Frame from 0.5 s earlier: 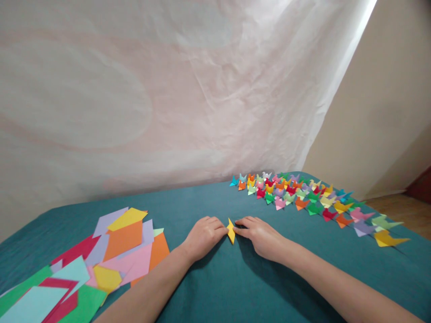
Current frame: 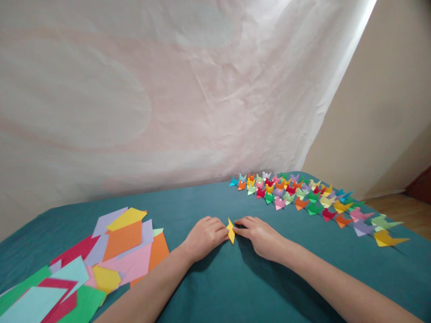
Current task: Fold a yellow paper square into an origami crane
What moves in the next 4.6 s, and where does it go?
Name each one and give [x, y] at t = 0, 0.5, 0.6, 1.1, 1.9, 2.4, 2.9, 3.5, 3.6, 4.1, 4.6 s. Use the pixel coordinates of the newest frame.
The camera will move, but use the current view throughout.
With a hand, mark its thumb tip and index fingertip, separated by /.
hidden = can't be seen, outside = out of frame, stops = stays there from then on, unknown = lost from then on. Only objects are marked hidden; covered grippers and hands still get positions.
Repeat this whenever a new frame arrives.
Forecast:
left hand: [231, 238]/[229, 235] [229, 233]/[229, 234] [228, 231]/[229, 232] [225, 228]/[227, 228] [227, 229]/[228, 233] [228, 231]/[228, 227] [226, 246]/[235, 237] [227, 245]/[237, 237] [228, 245]/[237, 237] [225, 249]/[235, 234] [226, 248]/[236, 235]
right hand: [248, 236]/[230, 231] [249, 236]/[229, 231] [250, 236]/[229, 231] [245, 231]/[231, 224] [236, 229]/[233, 232] [235, 229]/[235, 228] [235, 228]/[233, 230] [234, 240]/[232, 230] [234, 243]/[231, 230] [241, 231]/[234, 234] [241, 234]/[231, 234]

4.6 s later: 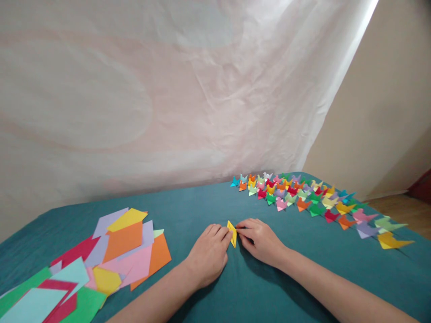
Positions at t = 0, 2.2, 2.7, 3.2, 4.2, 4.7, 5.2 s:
right hand: [242, 235]/[232, 236] [240, 243]/[226, 239] [241, 243]/[226, 239] [240, 243]/[225, 238] [243, 244]/[227, 240] [249, 245]/[228, 246] [260, 249]/[234, 254]

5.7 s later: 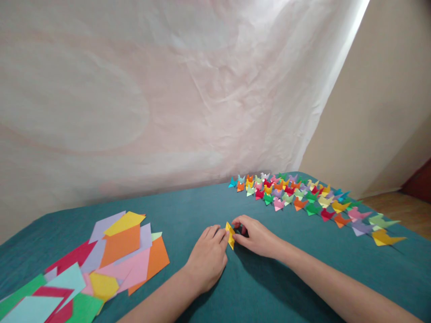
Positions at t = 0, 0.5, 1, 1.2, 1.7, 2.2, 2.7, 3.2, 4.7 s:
partly folded yellow origami paper: [230, 235] [229, 235] [228, 234] [226, 232] [224, 229] [222, 239] [228, 252] [229, 255] [227, 245]
left hand: [225, 250]/[232, 235] [227, 240]/[232, 240] [226, 239]/[225, 228] [225, 237]/[221, 221] [227, 226]/[228, 226] [227, 234]/[226, 236] [231, 245]/[229, 250] [235, 250]/[232, 252] [232, 247]/[229, 241]
right hand: [236, 235]/[232, 227] [231, 235]/[230, 224] [232, 234]/[228, 226] [229, 232]/[227, 225] [227, 227]/[227, 224] [227, 235]/[230, 240] [233, 239]/[231, 245] [234, 244]/[227, 239] [235, 237]/[228, 234]

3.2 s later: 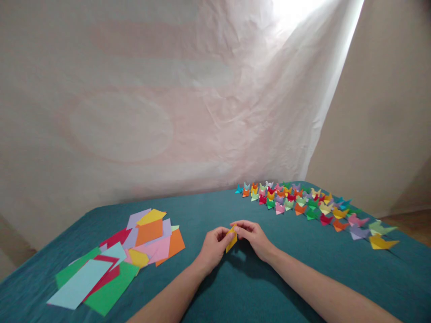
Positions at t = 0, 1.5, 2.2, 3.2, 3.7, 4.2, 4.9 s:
left hand: [237, 234]/[234, 238] [234, 231]/[232, 230] [236, 233]/[236, 235] stops

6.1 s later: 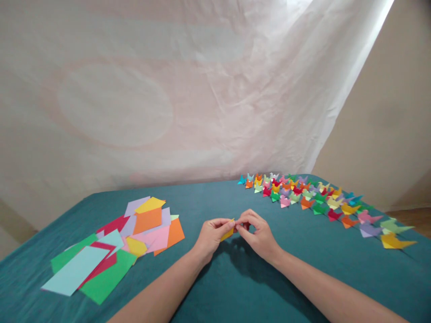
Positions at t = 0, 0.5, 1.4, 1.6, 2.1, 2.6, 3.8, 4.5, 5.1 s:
right hand: [239, 226]/[236, 227] [239, 227]/[237, 227] [237, 227]/[236, 224] [236, 227]/[236, 227] [237, 227]/[237, 228] [238, 226]/[240, 227] [242, 226]/[239, 227] [239, 220]/[239, 230] [238, 223]/[243, 233]

